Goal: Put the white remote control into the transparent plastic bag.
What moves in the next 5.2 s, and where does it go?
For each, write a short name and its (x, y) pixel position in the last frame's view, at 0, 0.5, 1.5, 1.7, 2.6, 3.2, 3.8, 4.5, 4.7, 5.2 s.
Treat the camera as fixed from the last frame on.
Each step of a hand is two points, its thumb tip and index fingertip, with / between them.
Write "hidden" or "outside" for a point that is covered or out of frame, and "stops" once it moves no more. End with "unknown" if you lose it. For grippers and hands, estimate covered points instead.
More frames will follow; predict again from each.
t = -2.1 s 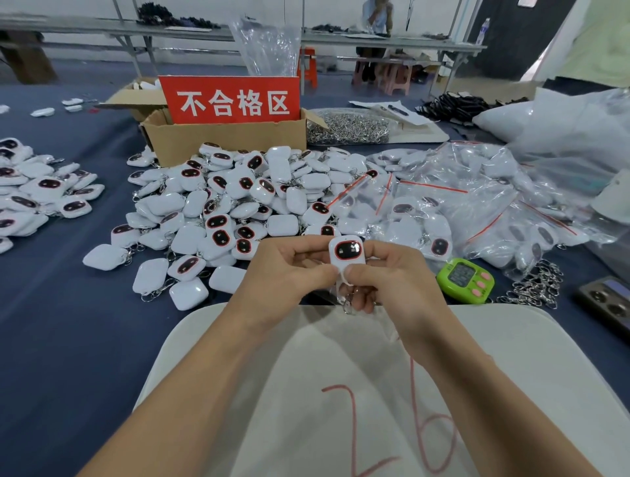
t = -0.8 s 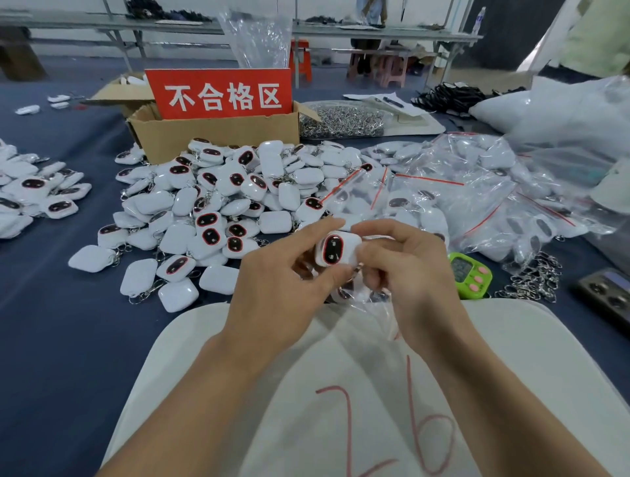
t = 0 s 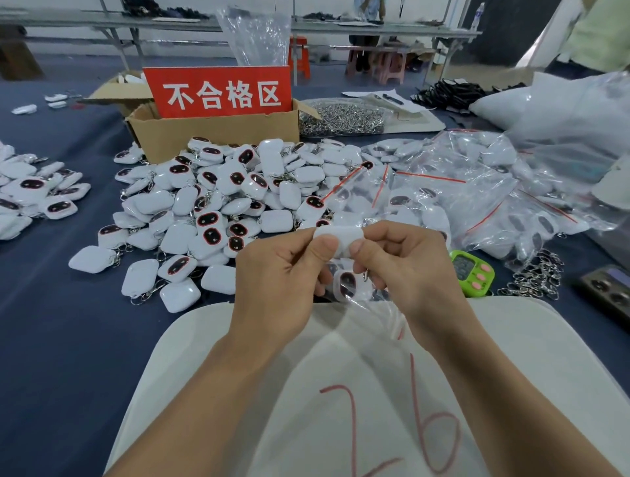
white remote control: (340, 239) (415, 237) (374, 303) stops
white remote control: hidden (315, 231) (315, 231) (315, 231) (280, 225) (291, 239) (360, 237) (350, 253) (350, 252) (357, 248)
clear zip bag of remotes: (360, 291) (349, 269) (344, 277) (364, 300) stops
left hand: (328, 225)/(339, 258) (422, 315)/(380, 315) (270, 222)/(282, 230) (254, 247)/(265, 224) (277, 261)/(289, 218) (274, 235)/(289, 231) (348, 239)/(341, 214) (348, 246)/(350, 236) (350, 244)/(348, 238) (360, 243)/(358, 233)
right hand: (346, 243)/(351, 250) (424, 231)/(446, 250) (412, 267)/(420, 259) (435, 242)/(441, 235) (384, 259)/(356, 241) (392, 258)/(362, 259) (362, 232)/(343, 241) (354, 258)/(336, 258) (351, 264)/(333, 261) (355, 274)/(336, 257)

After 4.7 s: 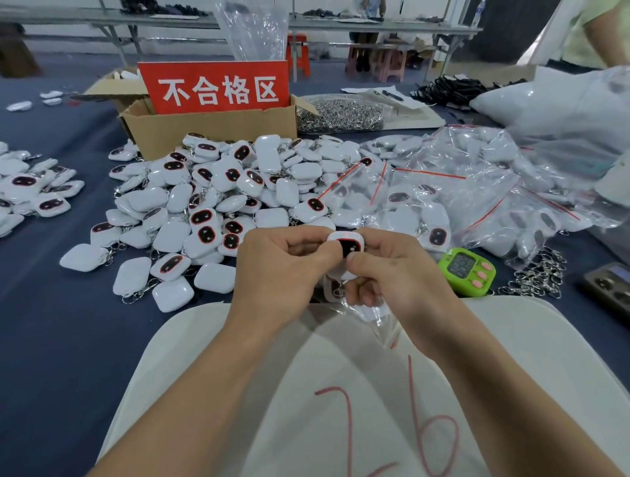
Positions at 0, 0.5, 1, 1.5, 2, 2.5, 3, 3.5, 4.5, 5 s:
white remote control: (345, 250) (352, 245) (355, 243) (340, 244) (341, 237) (401, 248) hidden hidden hidden hidden
white remote control: (202, 240) (202, 240) (202, 240) (202, 240) (202, 240) (202, 240) (202, 240) (202, 240) (273, 247) (312, 250)
clear zip bag of remotes: (358, 306) (358, 306) (358, 306) (358, 306) (358, 306) (349, 265) (298, 256) (350, 234) (335, 283) (335, 283)
left hand: (346, 241)/(344, 235) (356, 240)/(354, 230) (350, 259)/(351, 229) (335, 239)/(347, 226) (333, 236)/(351, 247) (424, 313)/(374, 313) (354, 251)/(351, 277) (321, 228)/(318, 255) (181, 237)/(187, 192) (298, 234)/(301, 215)
right hand: (347, 262)/(329, 259) (352, 272)/(332, 255) (369, 243)/(361, 231) (352, 250)/(333, 215) (352, 230)/(344, 239) (407, 252)/(393, 241) (354, 278)/(339, 279) (328, 256)/(345, 199) (382, 244)/(374, 251) (305, 283)/(308, 218)

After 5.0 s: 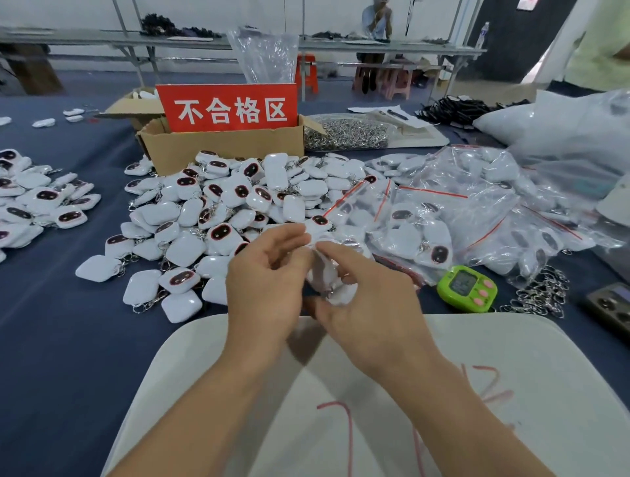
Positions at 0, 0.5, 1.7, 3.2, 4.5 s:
white remote control: (317, 266) (327, 263) (336, 265) (339, 249) hidden
clear zip bag of remotes: (340, 280) (340, 280) (340, 280) (340, 280) (341, 262)
left hand: (303, 250)/(307, 232) (313, 251)/(327, 252) (331, 260)/(328, 254) (331, 246)/(339, 232) (361, 313)/(359, 272)
right hand: (309, 298)/(313, 235) (330, 275)/(321, 276) (332, 281)/(325, 256) (346, 247)/(337, 247) (370, 285)/(371, 291)

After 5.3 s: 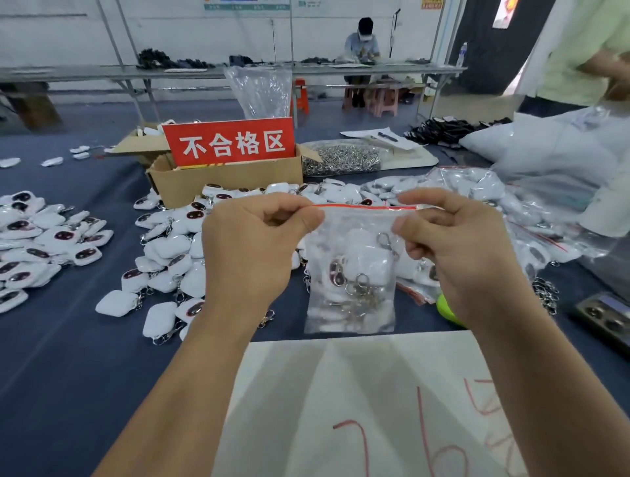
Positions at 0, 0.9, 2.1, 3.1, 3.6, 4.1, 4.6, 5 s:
clear zip bag of remotes: (352, 270) (335, 298) (337, 308) (335, 310) (328, 306) (332, 305) (323, 300) (440, 209)
left hand: (319, 206)/(318, 202) (305, 245)/(301, 229) (345, 262)/(337, 233) (327, 257)/(316, 245) (314, 254)/(306, 240) (295, 245)/(300, 232) (284, 239)/(293, 235) (313, 255)/(326, 260)
right hand: (395, 225)/(399, 206) (376, 256)/(385, 256) (351, 261)/(351, 265) (363, 265)/(361, 266) (367, 247)/(351, 260) (373, 250)/(355, 255) (314, 316)/(316, 283) (432, 219)/(475, 199)

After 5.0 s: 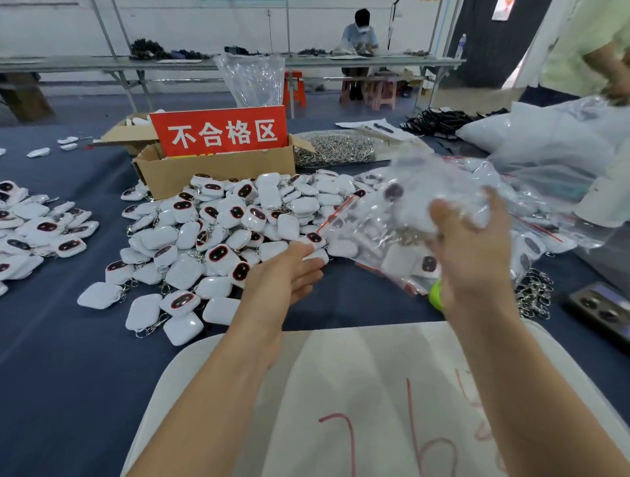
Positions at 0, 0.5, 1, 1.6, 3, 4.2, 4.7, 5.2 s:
clear zip bag of remotes: (433, 197) (449, 232) stops
empty clear zip bag: (351, 222) (351, 222) (344, 240) (363, 232) (325, 247) (312, 254) (248, 253) (236, 263)
white remote control: hidden hidden hidden hidden hidden hidden (312, 271) (326, 270)
left hand: (302, 245)/(316, 251) (309, 267)/(320, 259) (313, 276)/(323, 266) (294, 236)/(325, 255) (311, 264)/(310, 270) (301, 295)/(314, 213) (278, 287)/(265, 220) (329, 276)/(327, 234)
right hand: (425, 207)/(469, 186) (348, 281)/(345, 244) (349, 272)/(351, 268) (353, 247)/(348, 258) (300, 292)/(310, 292) (326, 285)/(313, 289) (317, 284)/(318, 267) (345, 261)/(333, 270)

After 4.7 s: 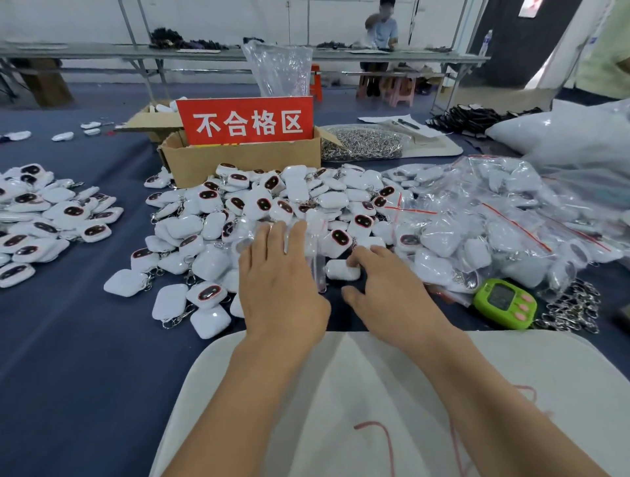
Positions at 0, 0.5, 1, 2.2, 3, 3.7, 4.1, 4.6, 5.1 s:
empty clear zip bag: (281, 248) (269, 258) stops
white remote control: (342, 269) (360, 269) (365, 274) (364, 269) (359, 261) (361, 258) (360, 256) (364, 260) (357, 256)
left hand: (307, 284)/(297, 214) (366, 275)/(365, 231) (352, 268)/(367, 263) (358, 267)/(364, 266) (346, 274)/(358, 238) (365, 260)/(352, 280) (355, 264)/(367, 237) (361, 265)/(363, 236) (359, 256)/(353, 246)
right hand: (347, 283)/(348, 265) (380, 260)/(367, 269) (370, 273)/(361, 267) (365, 287)/(357, 269) (371, 264)/(361, 254) (377, 259)/(371, 270) (362, 268)/(352, 258) (365, 279)/(352, 269) (350, 277)/(349, 235)

